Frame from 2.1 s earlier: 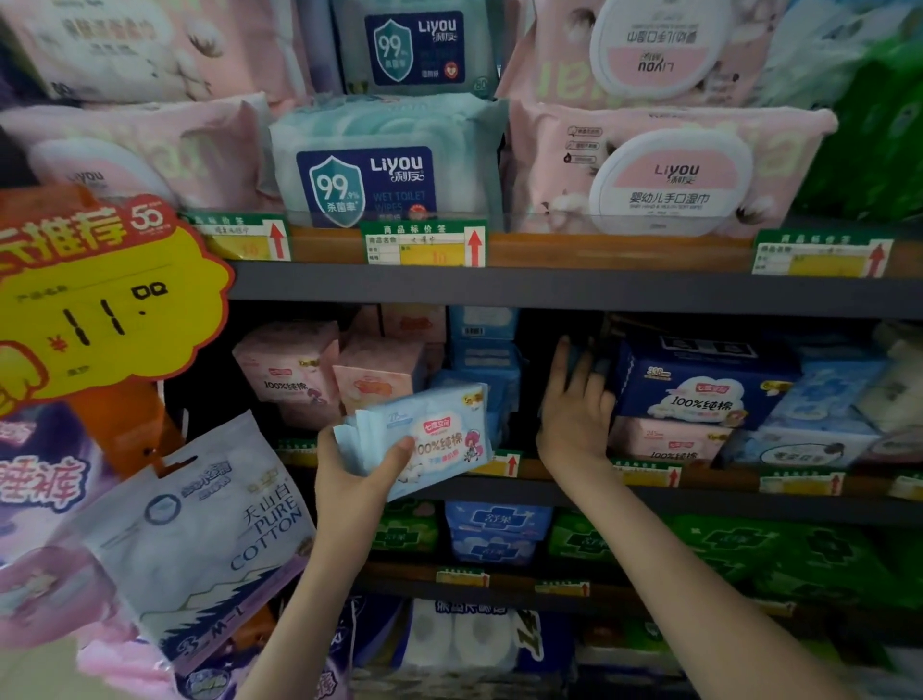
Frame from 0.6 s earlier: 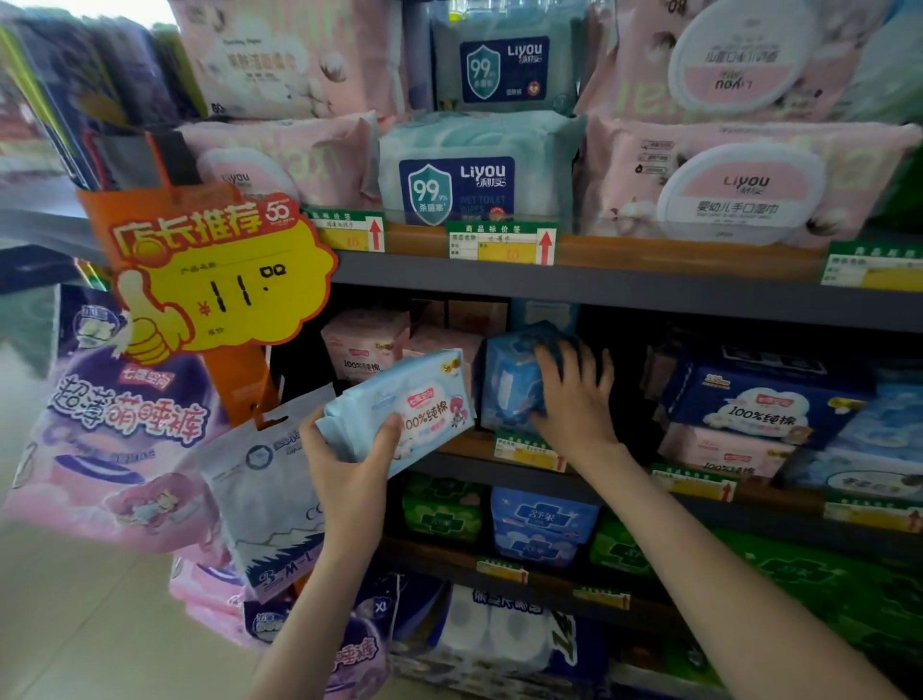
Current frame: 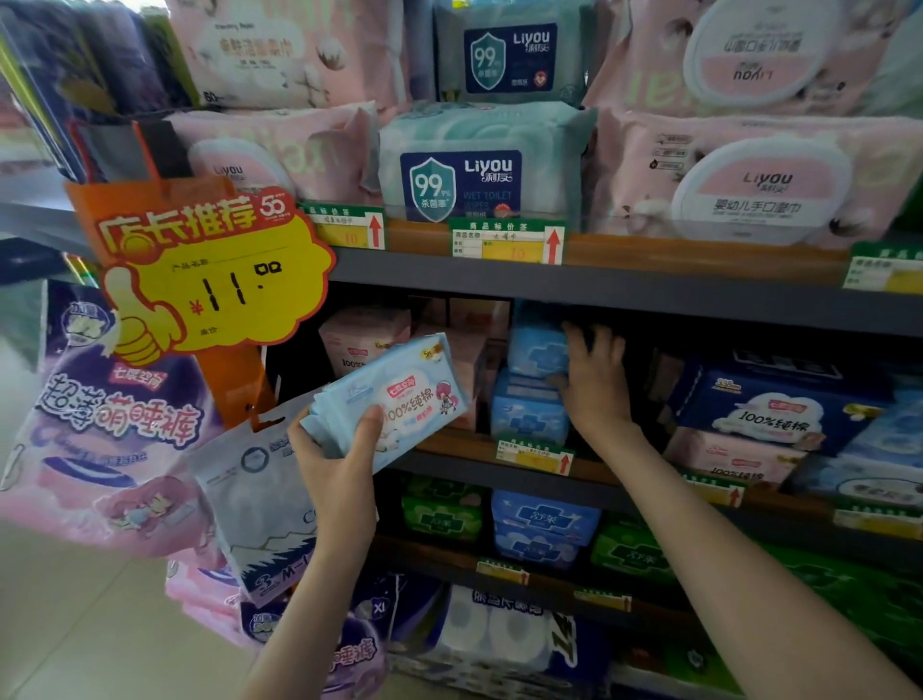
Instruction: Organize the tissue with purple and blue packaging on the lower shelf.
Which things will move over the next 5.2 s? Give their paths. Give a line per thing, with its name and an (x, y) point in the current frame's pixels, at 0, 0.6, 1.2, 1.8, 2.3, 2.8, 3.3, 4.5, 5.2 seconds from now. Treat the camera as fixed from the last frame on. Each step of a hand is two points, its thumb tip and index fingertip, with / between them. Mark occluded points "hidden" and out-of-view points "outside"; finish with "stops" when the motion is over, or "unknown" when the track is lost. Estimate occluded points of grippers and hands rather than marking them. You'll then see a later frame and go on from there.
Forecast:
light blue cotton pad packs: (387, 401) (552, 452) (621, 397) (604, 401) (595, 412) (602, 419) (638, 424) stops
pink cotton pad pack: (363, 338) (363, 338) (363, 338) (363, 338) (363, 338) (363, 338) (363, 338) (508, 425) outside
left hand: (373, 409)/(342, 409) (556, 463)/(528, 401) (533, 428)/(533, 389) (510, 452)/(518, 406) (529, 446)/(531, 397) (588, 457)/(578, 411) (417, 424)/(404, 364) (481, 455)/(487, 399) outside
right hand: (557, 373)/(572, 320) (563, 493)/(546, 387) (616, 440)/(667, 382) (621, 424)/(638, 365) (608, 424)/(594, 362) (587, 442)/(593, 372) (456, 413)/(451, 341) (503, 451)/(525, 375) outside

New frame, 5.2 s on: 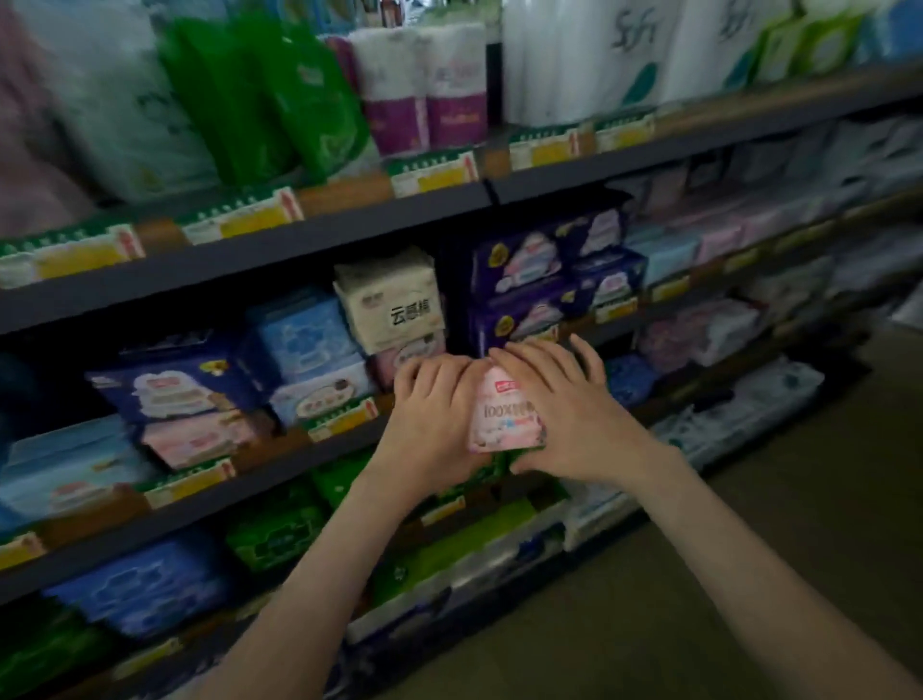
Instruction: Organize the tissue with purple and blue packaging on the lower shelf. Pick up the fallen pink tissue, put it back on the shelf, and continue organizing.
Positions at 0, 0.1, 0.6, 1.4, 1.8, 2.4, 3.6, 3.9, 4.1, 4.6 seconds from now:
pink cotton pad pack: (505, 408) (543, 381) (740, 247) (742, 184) (716, 182) (728, 180) hidden hidden hidden hidden
left hand: (498, 439)/(478, 364) (540, 403)/(525, 335) (652, 300)/(659, 258) (726, 228)/(723, 186) (704, 223)/(686, 206) (704, 314)/(674, 302) outside outside outside outside
right hand: (503, 461)/(499, 351) (541, 413)/(544, 332) (729, 275)/(763, 223) (724, 231)/(736, 175) (707, 203)/(700, 165) (699, 307)/(686, 278) outside outside outside outside

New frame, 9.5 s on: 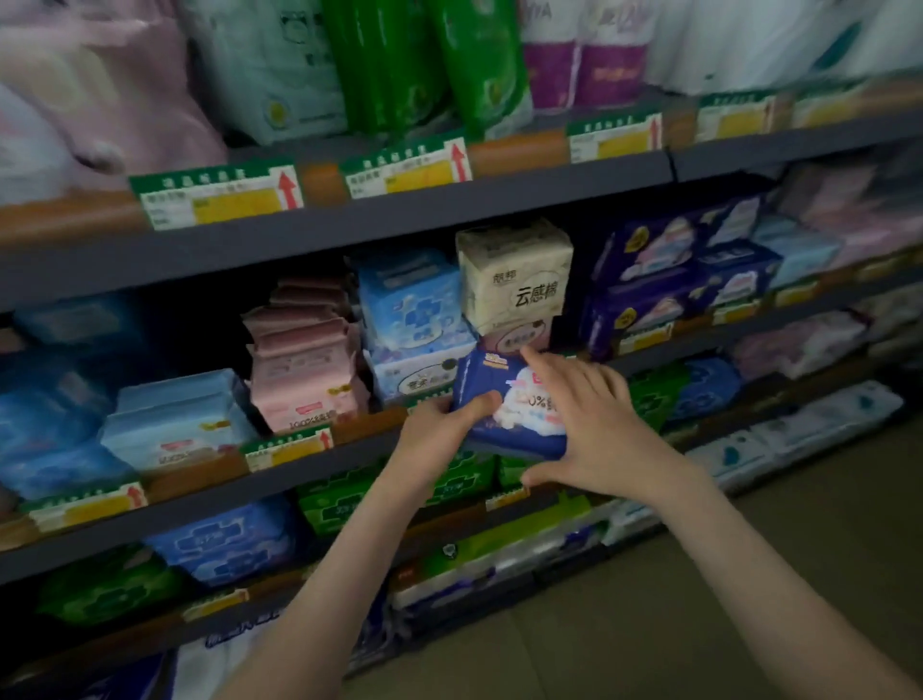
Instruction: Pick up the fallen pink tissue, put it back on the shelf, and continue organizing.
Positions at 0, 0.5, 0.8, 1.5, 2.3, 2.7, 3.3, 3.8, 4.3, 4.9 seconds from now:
navy cotton pad pack: (516, 401) (737, 343) (801, 268) (770, 224) (757, 236) stops
cream pad pack: (515, 274) (515, 274) (515, 274) (515, 274) (528, 303) (568, 333) (742, 387) outside outside outside
left hand: (501, 389)/(491, 398) (626, 361)/(617, 333) (676, 331)/(684, 284) (676, 306)/(652, 262) (547, 342)/(540, 283) (572, 339)/(484, 291) (735, 368)/(687, 369) outside/(868, 360) outside/(908, 317) outside
right hand: (516, 478)/(528, 340) (714, 398)/(760, 318) (763, 318)/(822, 246) (733, 258)/(738, 207) (566, 342)/(568, 251) (590, 348)/(593, 276) (781, 365)/(774, 325) outside outside outside

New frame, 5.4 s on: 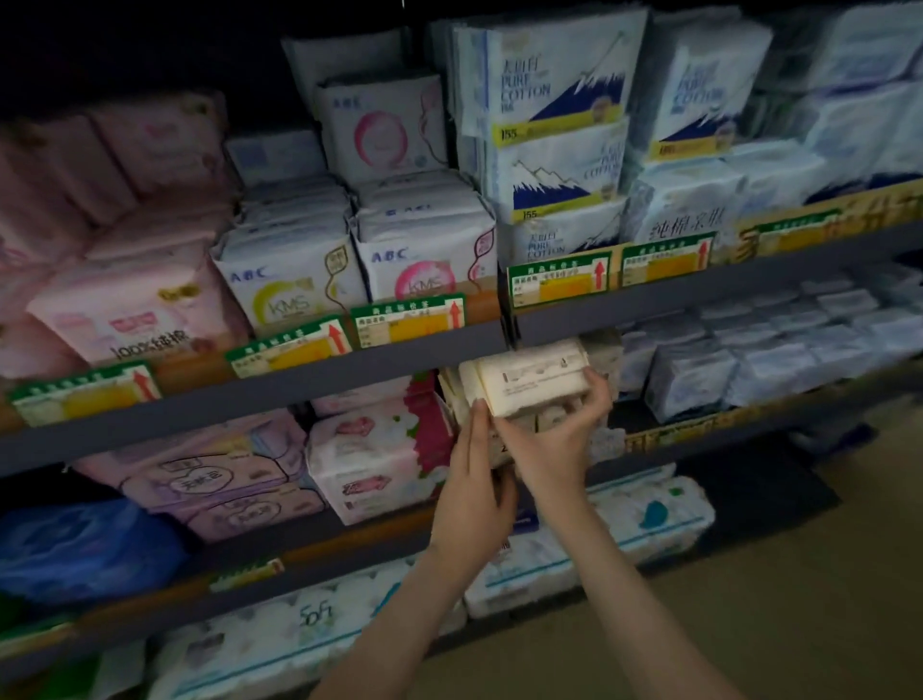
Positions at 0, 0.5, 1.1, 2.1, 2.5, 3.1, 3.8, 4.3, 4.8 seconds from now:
cream pad pack: (531, 378) (505, 361) (495, 364) hidden hidden hidden hidden hidden hidden
left hand: (510, 464)/(480, 403) (481, 375)/(450, 369) (484, 443)/(439, 391) unknown
right hand: (492, 412)/(576, 369) (516, 380)/(550, 324) (508, 444)/(512, 390) unknown

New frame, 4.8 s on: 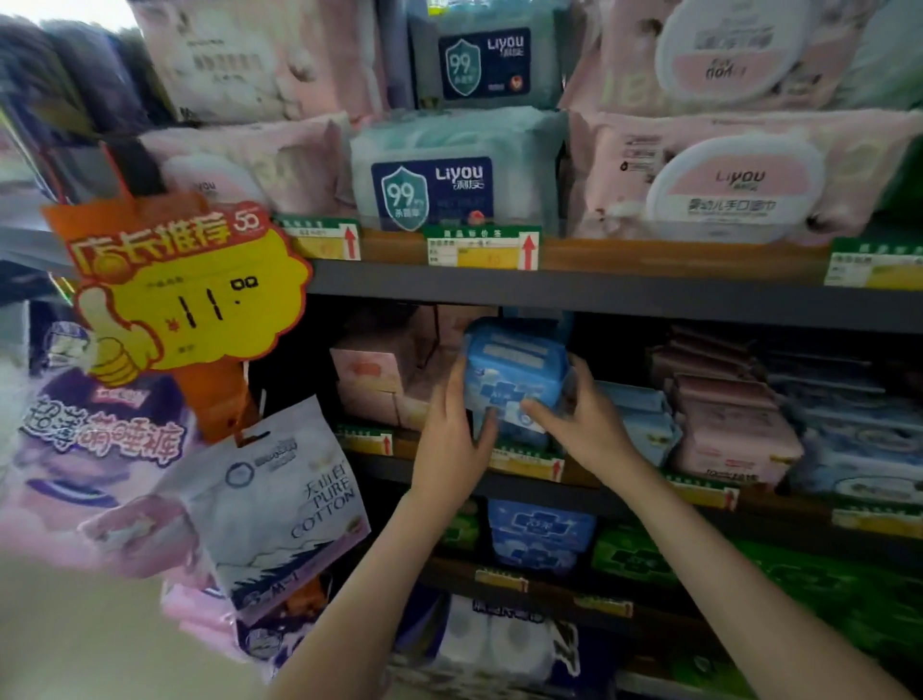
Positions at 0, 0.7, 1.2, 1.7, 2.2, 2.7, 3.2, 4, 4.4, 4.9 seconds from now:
light blue cotton pad packs: (639, 421) (639, 421) (639, 421) (639, 421) (639, 421) (594, 416) (590, 430) (627, 423) stops
blue pack with cross logo: (515, 367) (515, 367) (491, 360) (519, 343) (551, 340) (551, 340) (551, 340) (551, 340) hidden hidden
blue pack with cross logo: (515, 375) (517, 403) (405, 409) (413, 390) (484, 376) (506, 361) stops
left hand: (495, 406)/(462, 349) (520, 437)/(463, 366) (429, 422)/(373, 409) (437, 408)/(378, 394) (496, 387)/(447, 360) (506, 385)/(496, 333) (555, 419)/(548, 364) (867, 501)/(887, 450) outside outside
right hand: (521, 397)/(551, 344) (519, 438)/(539, 363) (507, 411)/(506, 338) (551, 391)/(529, 334) (561, 371)/(568, 325) (578, 456)/(582, 370) (585, 449)/(584, 385) outside outside outside

